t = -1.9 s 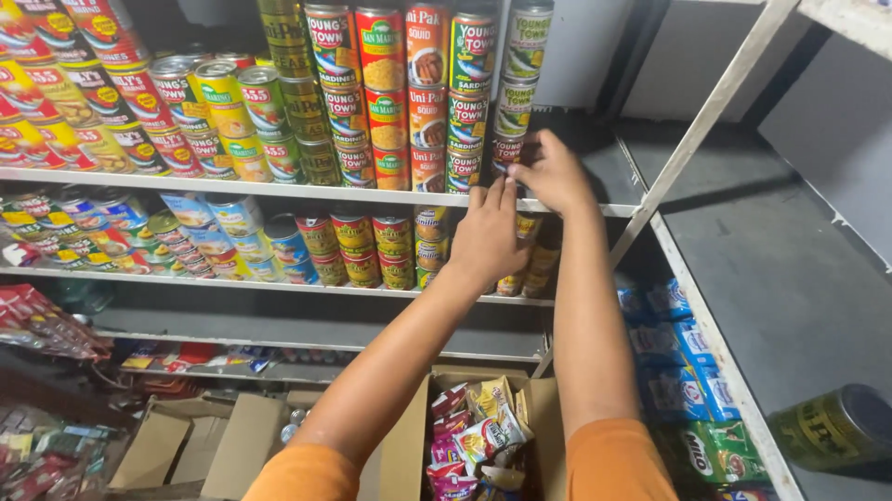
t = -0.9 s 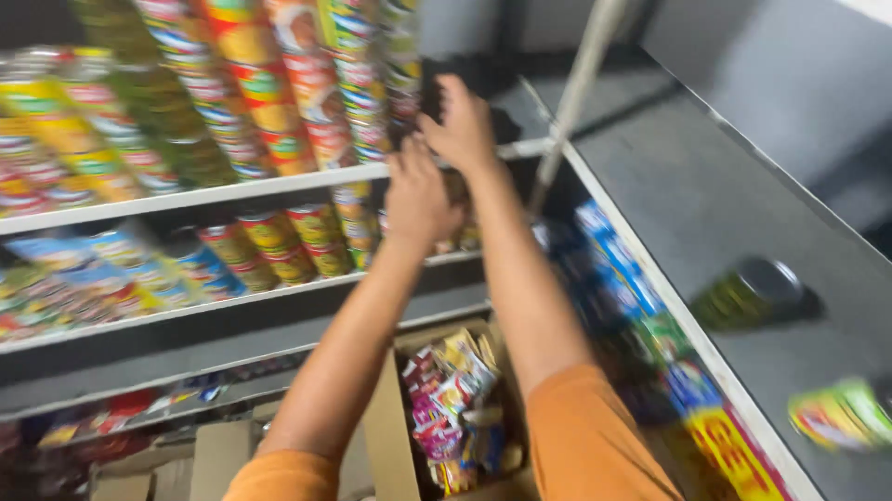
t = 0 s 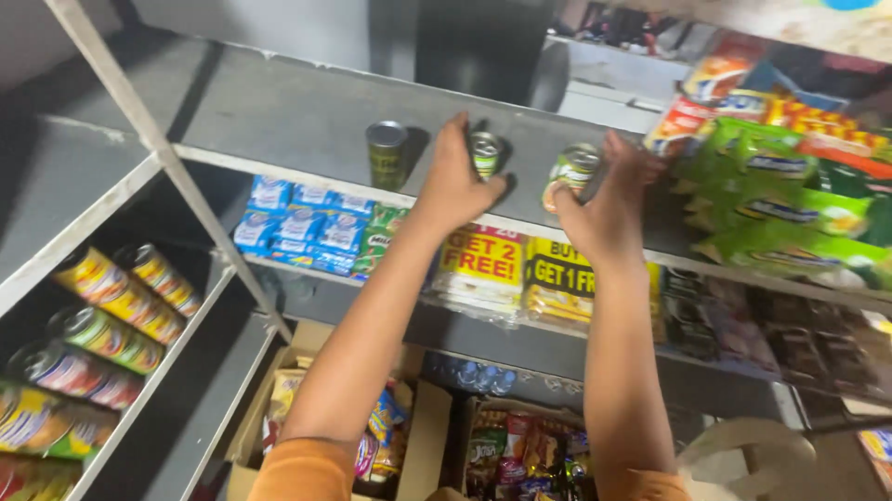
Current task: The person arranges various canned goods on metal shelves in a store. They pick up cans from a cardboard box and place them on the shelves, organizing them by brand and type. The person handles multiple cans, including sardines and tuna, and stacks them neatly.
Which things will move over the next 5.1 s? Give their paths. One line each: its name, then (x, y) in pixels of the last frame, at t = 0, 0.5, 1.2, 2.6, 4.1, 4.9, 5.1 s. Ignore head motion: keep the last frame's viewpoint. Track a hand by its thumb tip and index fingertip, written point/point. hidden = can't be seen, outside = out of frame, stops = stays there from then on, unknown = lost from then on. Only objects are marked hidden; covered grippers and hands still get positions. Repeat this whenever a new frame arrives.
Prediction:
green Fresca can: (484, 154) (484, 165) (493, 176) stops
green and orange Fresca can: (571, 175) (562, 172) (558, 158) (558, 158) hidden hidden hidden
red Uni-Pak squid can: (716, 77) (716, 77) (716, 77) (700, 83) outside outside outside
stack of two red Uni-Pak squid cans: (677, 129) (677, 129) (677, 129) (681, 156) outside outside outside
left hand: (498, 178)/(464, 118) (494, 192)/(471, 145) (535, 171)/(508, 124) (691, 119)/(669, 84) outside outside outside
right hand: (566, 180)/(613, 136) (542, 197)/(566, 166) (572, 180)/(613, 159) (646, 166)/(673, 137) outside outside outside

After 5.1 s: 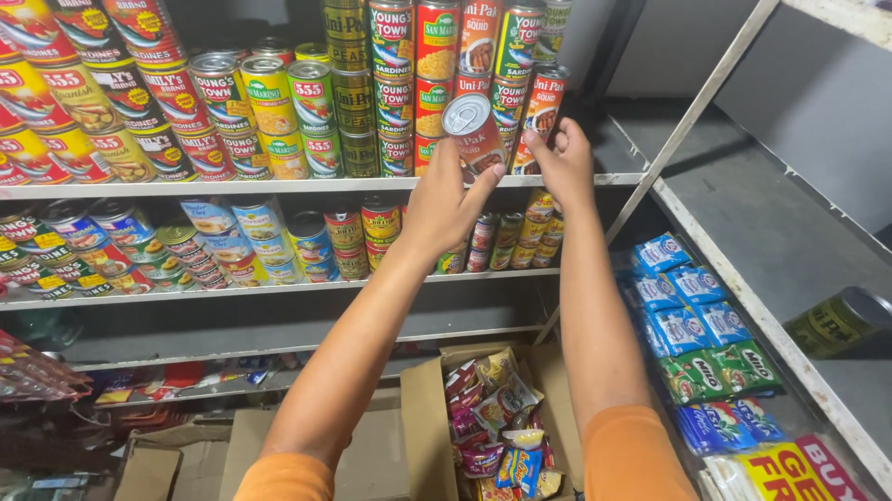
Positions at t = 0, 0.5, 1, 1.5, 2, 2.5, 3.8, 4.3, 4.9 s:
red Uni-Pak squid can: (475, 135) (486, 132) (491, 133) (500, 127) (558, 82) (570, 48) (558, 42) stops
left hand: (499, 169)/(471, 147) (511, 165)/(482, 150) (520, 167)/(488, 155) (529, 161)/(499, 142) (558, 134)/(528, 96) (535, 180)/(524, 147) (540, 206)/(522, 142) (540, 206)/(525, 139) (545, 198)/(529, 130)
right hand: (529, 132)/(533, 123) (535, 129)/(536, 119) (533, 128)/(544, 115) (531, 127)/(551, 117) (562, 108)/(573, 83) (572, 59)/(575, 58) (534, 78)/(559, 62) (534, 131)/(547, 113) (537, 125)/(546, 109)

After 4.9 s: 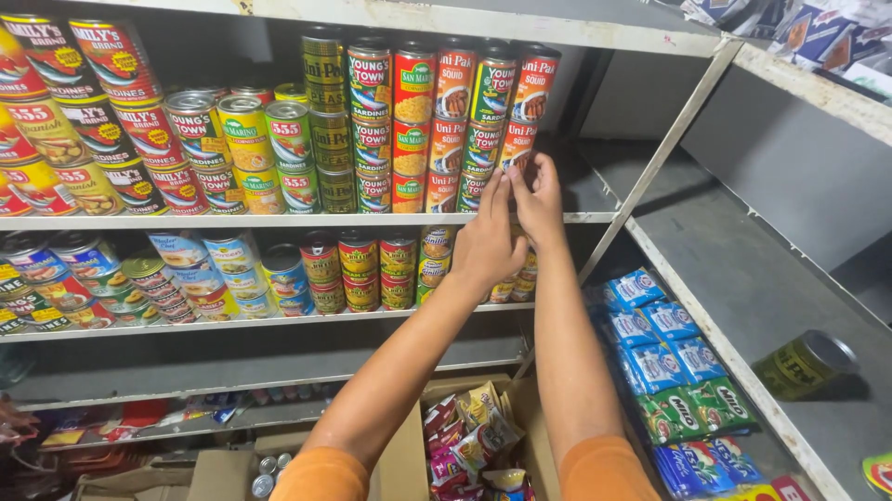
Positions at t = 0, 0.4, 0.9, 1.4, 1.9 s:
left hand: (520, 240)/(502, 176) (519, 238)/(500, 174) (516, 242)/(498, 177) (498, 264)/(485, 209) (618, 308)/(611, 254)
right hand: (511, 169)/(519, 154) (508, 169)/(518, 152) (505, 172)/(516, 155) (493, 203)/(530, 178) (602, 290)/(654, 250)

